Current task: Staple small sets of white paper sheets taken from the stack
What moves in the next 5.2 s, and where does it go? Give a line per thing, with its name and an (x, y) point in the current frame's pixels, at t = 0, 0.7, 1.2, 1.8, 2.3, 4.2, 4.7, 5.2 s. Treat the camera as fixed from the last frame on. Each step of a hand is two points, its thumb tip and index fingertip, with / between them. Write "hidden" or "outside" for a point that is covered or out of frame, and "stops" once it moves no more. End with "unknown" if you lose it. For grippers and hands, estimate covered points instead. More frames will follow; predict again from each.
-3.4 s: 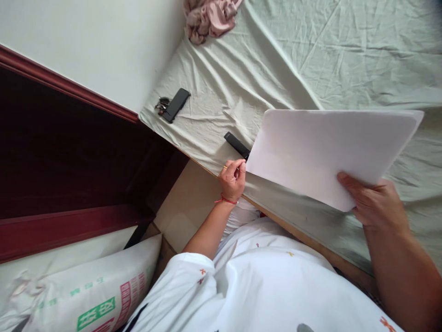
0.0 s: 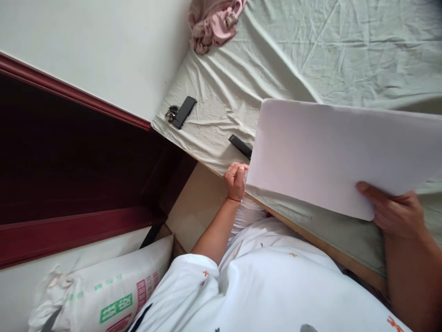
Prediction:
stack of white paper sheets: (335, 157) (328, 164) (336, 158) (342, 154) (345, 150) (337, 171) (337, 179) (334, 202)
left hand: (240, 166)/(248, 169) (256, 168)/(246, 179) (254, 168)/(249, 178) (257, 173)/(252, 179) (258, 174)/(250, 180) (255, 171)/(254, 172) (256, 171)/(251, 166) (258, 185)/(271, 177)
right hand: (358, 184)/(372, 178) (351, 187)/(354, 187) (357, 182)/(359, 178) (362, 180)/(364, 172) (365, 177)/(369, 171) unknown

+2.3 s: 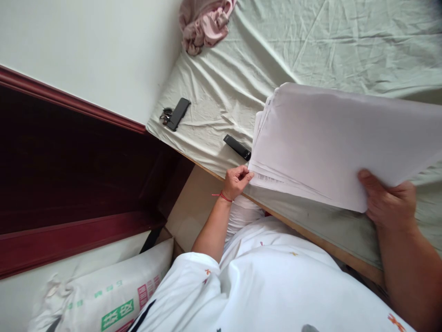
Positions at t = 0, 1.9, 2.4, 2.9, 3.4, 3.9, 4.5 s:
stack of white paper sheets: (338, 146) (332, 167) (331, 175) (329, 198) (337, 162) (331, 163) (320, 161)
left hand: (254, 173)/(247, 179) (251, 170)/(250, 171) (251, 170)/(247, 165) (253, 184)/(267, 176) (260, 171)/(259, 170) (253, 170)/(249, 165) (234, 163)/(232, 152)

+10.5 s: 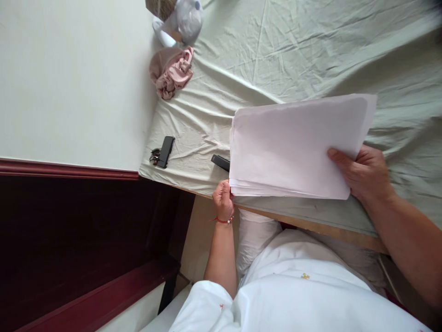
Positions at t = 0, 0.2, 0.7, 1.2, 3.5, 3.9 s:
stack of white paper sheets: (297, 148) (294, 149) (296, 148) (293, 150) (309, 173) (313, 146)
left hand: (226, 184)/(233, 186) (234, 184)/(234, 187) (227, 183)/(232, 191) (235, 189)/(234, 187) (255, 189)/(251, 184) (251, 182)/(250, 181)
right hand: (328, 152)/(327, 149) (329, 151)/(328, 150) (328, 151)/(327, 149) (327, 152)/(326, 150) (338, 175)/(337, 166) (337, 157)/(338, 151)

